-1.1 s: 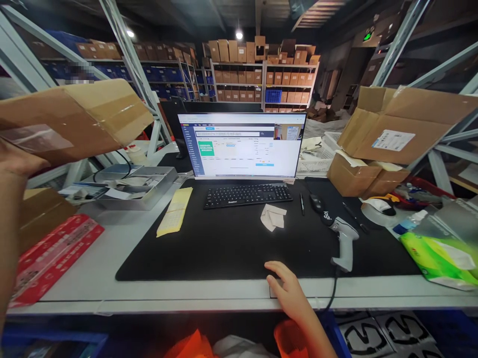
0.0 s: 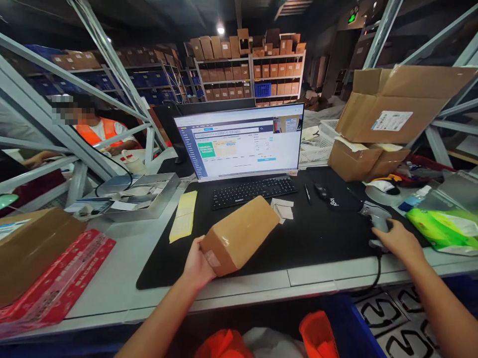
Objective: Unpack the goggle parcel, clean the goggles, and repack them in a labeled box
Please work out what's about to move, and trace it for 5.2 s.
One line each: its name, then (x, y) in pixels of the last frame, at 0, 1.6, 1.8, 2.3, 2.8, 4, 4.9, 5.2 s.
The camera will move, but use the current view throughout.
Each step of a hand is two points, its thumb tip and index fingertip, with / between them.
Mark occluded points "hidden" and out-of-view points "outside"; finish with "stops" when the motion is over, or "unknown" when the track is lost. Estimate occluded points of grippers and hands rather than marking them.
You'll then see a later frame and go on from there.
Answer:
small brown cardboard parcel: (239, 235) (226, 235) (230, 231) (226, 230) (227, 228) (221, 237) (224, 230) (233, 228)
black utility knife: (356, 196) (349, 182) (343, 174) (283, 222) (261, 246) hidden (248, 234) (273, 240)
left hand: (209, 238)/(218, 238) (224, 254)/(249, 214) (226, 245)/(252, 213) (260, 245)/(256, 216) (248, 250)/(247, 224) (223, 254)/(220, 230) (197, 209)/(205, 211) (198, 211)/(200, 202)
right hand: (373, 227)/(389, 223) (345, 178)/(349, 180) (343, 181)/(342, 180) (293, 228)/(284, 220) (265, 250)/(261, 241) (260, 213)/(260, 217) (256, 236)/(259, 250) (278, 245)/(276, 248)

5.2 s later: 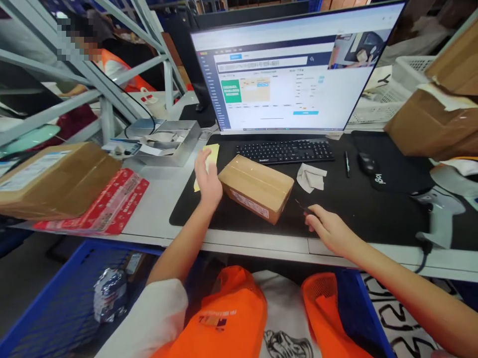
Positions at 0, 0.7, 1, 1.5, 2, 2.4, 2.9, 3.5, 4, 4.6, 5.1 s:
small brown cardboard parcel: (256, 187) (256, 184) (255, 184) (256, 184) (256, 185) (256, 187) (272, 193) (266, 190) (263, 191) (266, 192) (271, 193)
black utility knife: (305, 210) (298, 196) (304, 189) (308, 193) (317, 178) (323, 179) (291, 169) (200, 192) (205, 191) (280, 186) (358, 169)
left hand: (221, 163)/(222, 154) (280, 207)/(276, 189) (280, 207)/(276, 189) (279, 207)/(275, 189) (278, 207)/(276, 189) (257, 202)/(250, 181) (242, 211)/(237, 194) (247, 214)/(254, 204) (246, 214)/(253, 204) (247, 213)/(253, 205) (259, 187)/(266, 172)
right hand: (306, 214)/(300, 216) (304, 207)/(299, 201) (306, 203)/(301, 198) (303, 204)/(300, 200) (309, 188)/(306, 186) (315, 187)/(310, 187) (304, 175)/(300, 180) (259, 199)/(253, 191) (262, 201)/(258, 190) (312, 191)/(308, 182) (359, 173)/(362, 167)

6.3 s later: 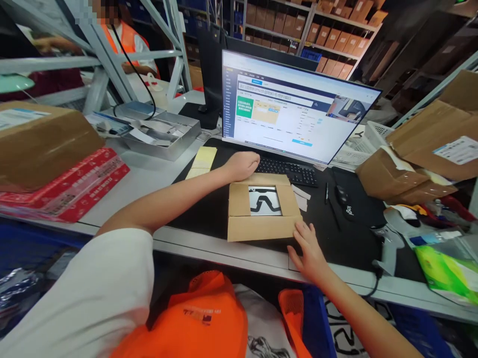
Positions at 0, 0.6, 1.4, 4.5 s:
small brown cardboard parcel: (263, 211) (258, 209) (262, 207) (332, 210)
left hand: (255, 165)/(256, 172) (235, 213)/(231, 208) (220, 226)/(212, 191) (305, 223)/(300, 224)
right hand: (294, 247)/(291, 237) (279, 201)/(282, 207) (297, 223)/(296, 210) (375, 210)/(340, 190)

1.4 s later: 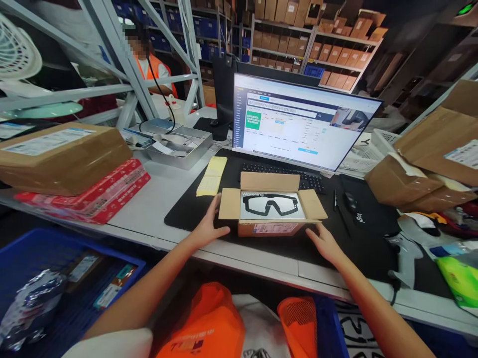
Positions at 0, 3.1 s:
small brown cardboard parcel: (272, 209) (339, 210)
left hand: (232, 227)/(224, 195) (313, 223)/(308, 224)
right hand: (307, 227)/(305, 215) (382, 210)/(348, 194)

